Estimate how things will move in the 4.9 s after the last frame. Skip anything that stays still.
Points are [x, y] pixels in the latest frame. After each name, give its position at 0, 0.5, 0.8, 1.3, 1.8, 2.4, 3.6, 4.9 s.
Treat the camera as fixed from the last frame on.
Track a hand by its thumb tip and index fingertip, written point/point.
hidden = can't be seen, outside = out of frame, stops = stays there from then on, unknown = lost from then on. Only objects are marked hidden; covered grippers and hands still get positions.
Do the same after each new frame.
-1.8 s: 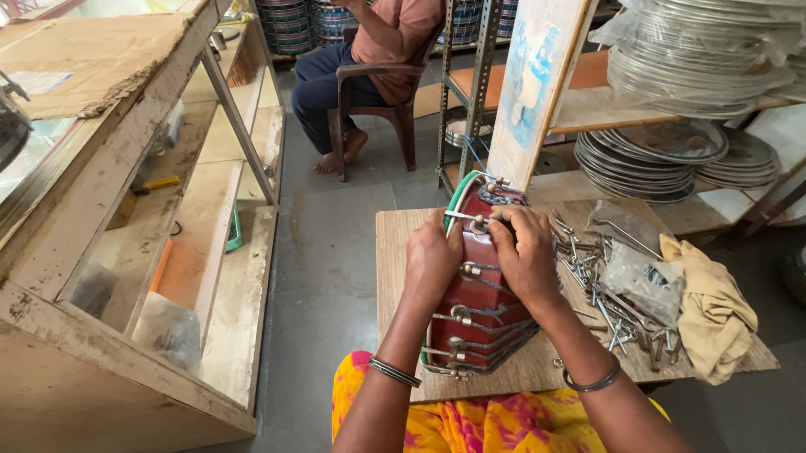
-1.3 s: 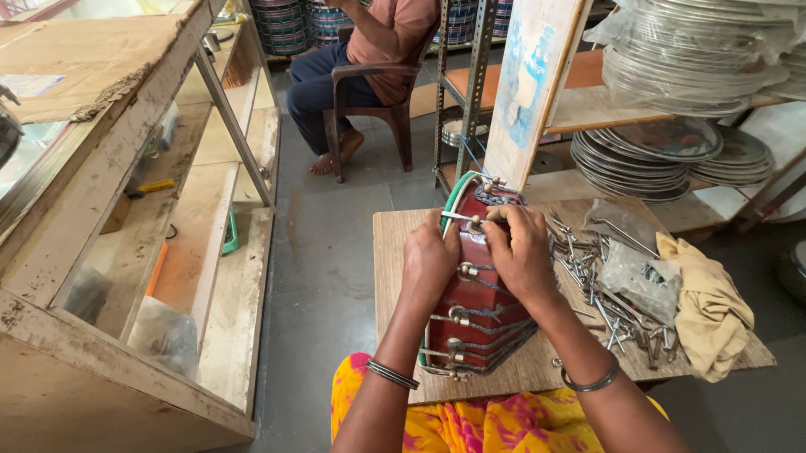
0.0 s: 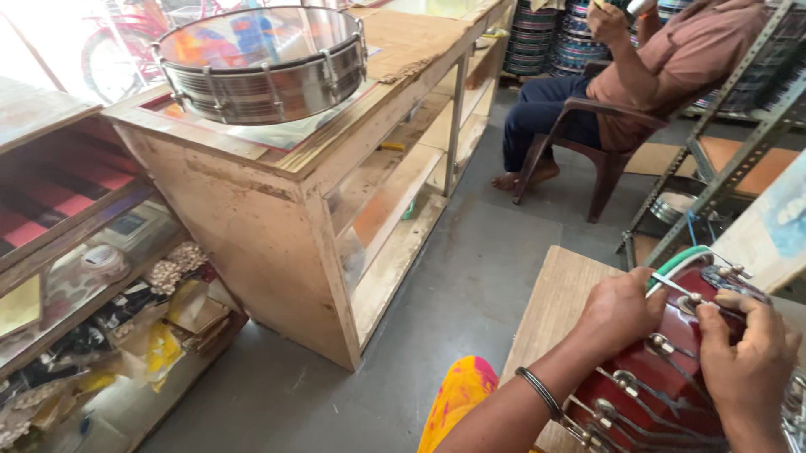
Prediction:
red rope-laced drum with green rim: [655, 377] [663, 386] [663, 385] [666, 386] [665, 384] [675, 372] [700, 395] [705, 394]
left hand: [664, 291]/[651, 278] [670, 302]/[658, 287] [673, 304]/[659, 287] [677, 304]/[663, 290] [678, 307]/[663, 292] [678, 308]/[661, 293] [701, 325]/[698, 296] [700, 331]/[696, 295]
right hand: [707, 312]/[720, 314] [714, 318]/[731, 323] [716, 323]/[732, 324] [720, 321]/[731, 326] [722, 324]/[730, 328] [710, 324]/[723, 321] [753, 344]/[766, 335] [744, 345]/[749, 340]

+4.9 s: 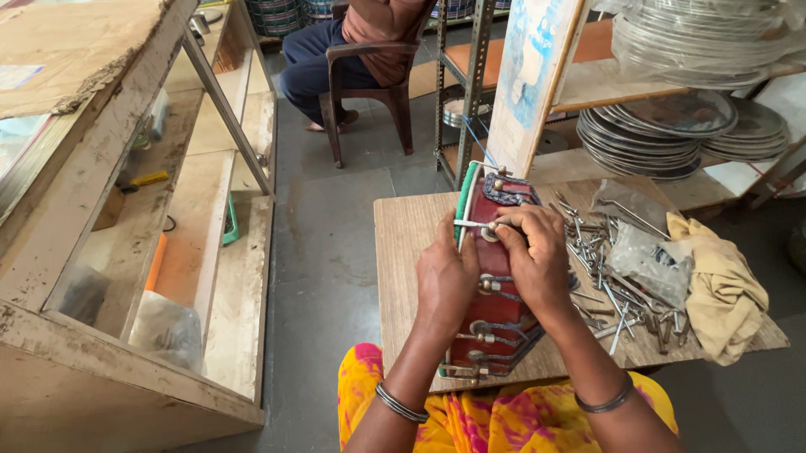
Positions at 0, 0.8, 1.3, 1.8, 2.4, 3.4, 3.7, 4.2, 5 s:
red rope-laced drum with green rim: [494, 283] [501, 285] [500, 281] [505, 279] [496, 283] [482, 306] [483, 304] [487, 300] [505, 300]
left hand: [469, 235]/[456, 207] [465, 240]/[449, 212] [466, 236]/[452, 210] [478, 235]/[463, 209] [460, 245]/[442, 217] [435, 251]/[425, 232] [437, 240]/[440, 244] [473, 185]/[432, 172] [492, 175]/[456, 150]
right hand: [499, 229]/[501, 223] [493, 233]/[498, 222] [495, 285]/[501, 272] [493, 291]/[501, 279] [500, 245]/[506, 232] [468, 300]/[470, 286] [464, 300]/[468, 288] [464, 315]/[468, 301] [482, 320]/[487, 310]

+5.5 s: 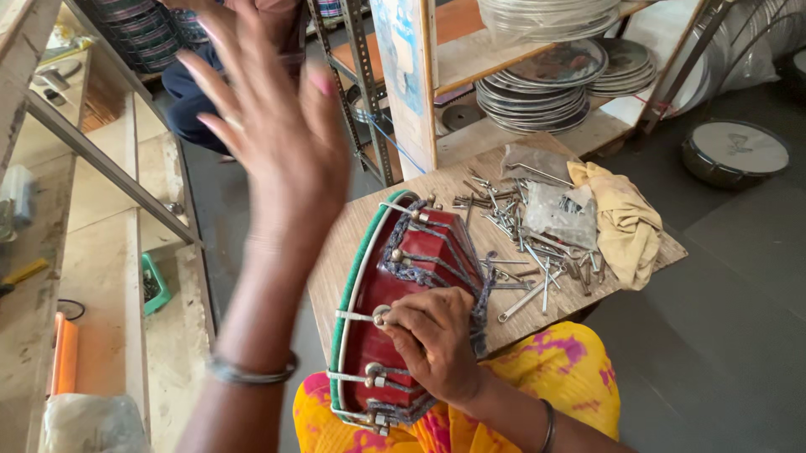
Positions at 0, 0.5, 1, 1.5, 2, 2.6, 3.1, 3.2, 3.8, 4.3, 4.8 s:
red rope-laced drum with green rim: [405, 306] [404, 301] [398, 304] [392, 301] [386, 296] [389, 296] [388, 311] [388, 314] [393, 318] [388, 324] [386, 330]
metal hook bolt: hidden hidden hidden hidden hidden [498, 259] [505, 225] [487, 211] [379, 201] [359, 220] [378, 235]
left hand: [336, 97]/[262, 42] [356, 180]/[315, 161] [349, 256]/[316, 225] [334, 242]/[327, 237] [320, 244]/[319, 241] [324, 241]/[319, 236] [336, 243]/[331, 235] [339, 245]/[333, 237] [351, 248]/[347, 241] [355, 253]/[350, 245] [356, 253]/[343, 238]
right hand: [386, 328]/[388, 319] [382, 323]/[382, 311] [393, 323]/[392, 306] [527, 279]/[526, 280] [476, 261]/[483, 262] [499, 270]/[500, 267] [505, 236]/[501, 229] [491, 223]/[488, 213] [372, 187]/[373, 188] [346, 215]/[343, 206] [360, 230]/[371, 223]

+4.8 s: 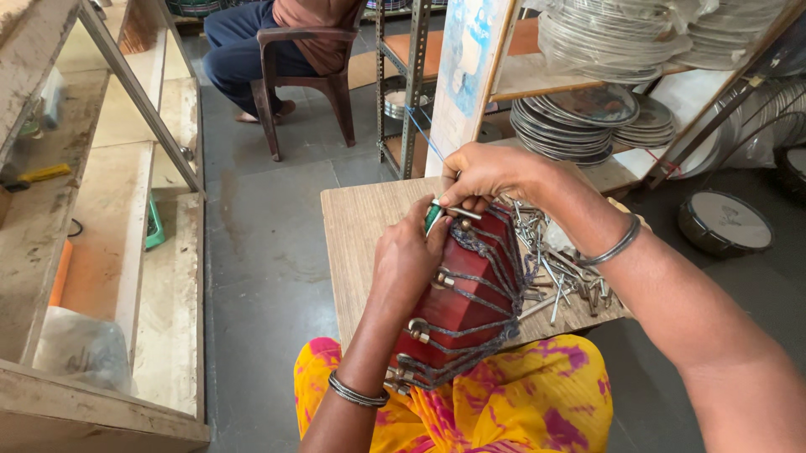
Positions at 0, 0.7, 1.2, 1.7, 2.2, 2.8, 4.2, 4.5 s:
red rope-laced drum with green rim: [456, 294] [459, 296] [458, 296] [458, 296] [459, 296] [460, 293] [445, 276] [440, 275]
metal hook bolt: [456, 210] [462, 208] [441, 197] [450, 205] [452, 207] [451, 211] [420, 206] [416, 205]
left hand: [446, 217]/[431, 203] [450, 224]/[424, 198] [449, 224]/[413, 195] [449, 226]/[415, 197] [451, 224]/[418, 193] [450, 224]/[426, 190] [415, 211]/[396, 200] [409, 211]/[390, 201]
right hand: [441, 201]/[450, 198] [449, 206]/[441, 199] [451, 205]/[439, 191] [442, 197]/[431, 181] [446, 204]/[432, 188] [453, 201]/[433, 193] [460, 220]/[450, 211] [452, 219]/[444, 213]

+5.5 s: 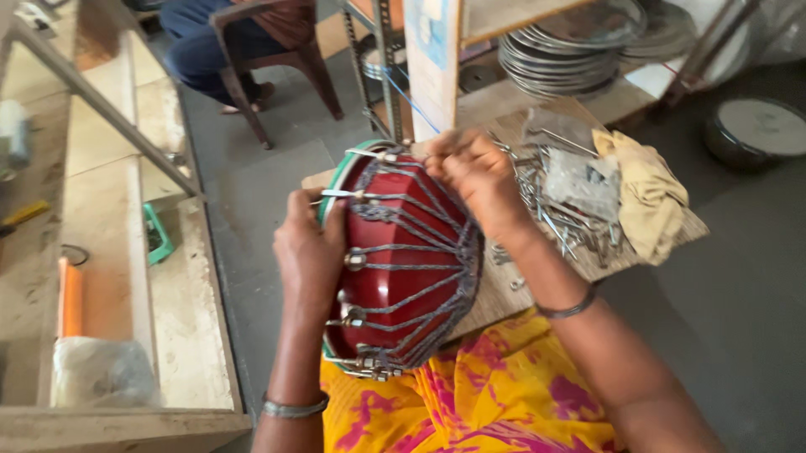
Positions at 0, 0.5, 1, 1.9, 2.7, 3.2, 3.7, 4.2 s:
red rope-laced drum with green rim: [397, 262] [392, 260] [383, 265] [402, 249] [401, 272] [403, 281] stops
metal hook bolt: [343, 195] [330, 209] [309, 225] [341, 214] [356, 207] [360, 209] [356, 216] [357, 210]
left hand: [340, 202]/[323, 195] [328, 217]/[312, 209] [309, 231]/[289, 230] [335, 221]/[315, 217] [347, 217]/[332, 213] [352, 219]/[336, 217] [353, 232]/[316, 206] [354, 238]/[319, 205]
right hand: [455, 160]/[448, 144] [597, 249]/[594, 245] [562, 237]/[560, 232] [511, 217]/[509, 217] [404, 210]/[401, 194] [405, 212]/[403, 201] [400, 212]/[398, 201] [402, 202]/[392, 194]

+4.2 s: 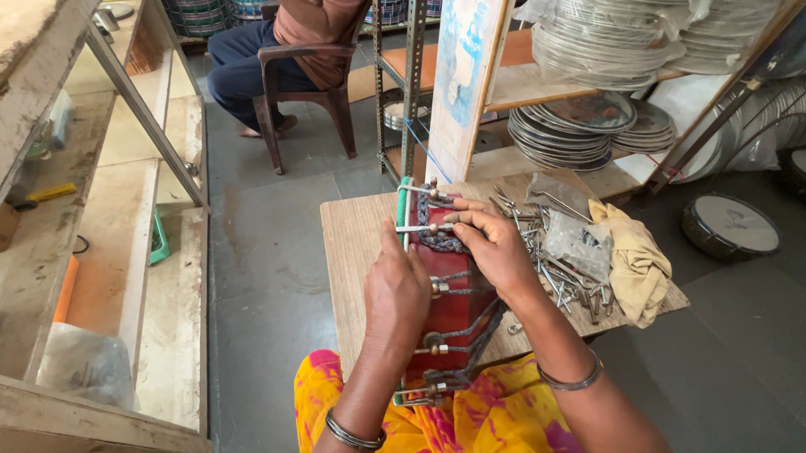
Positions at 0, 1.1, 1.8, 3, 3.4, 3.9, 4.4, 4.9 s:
metal hook bolt: [418, 228] [413, 234] [414, 238] [404, 231] [405, 231] [407, 236] [419, 267] [467, 312]
small metal nut: [450, 226] [445, 232] [443, 236] [433, 227] [432, 227] [435, 235] [451, 264] [501, 313]
left hand: [412, 251]/[385, 219] [408, 256]/[384, 222] [408, 262]/[383, 226] [400, 253]/[370, 222] [399, 254]/[372, 222] [402, 256]/[377, 222] [413, 291]/[383, 251] [457, 340]/[427, 286]
right hand: [455, 229]/[447, 221] [448, 235]/[447, 225] [445, 236]/[445, 232] [438, 231]/[435, 223] [436, 231]/[435, 218] [438, 238]/[438, 226] [458, 268]/[457, 256] [503, 308]/[501, 302]

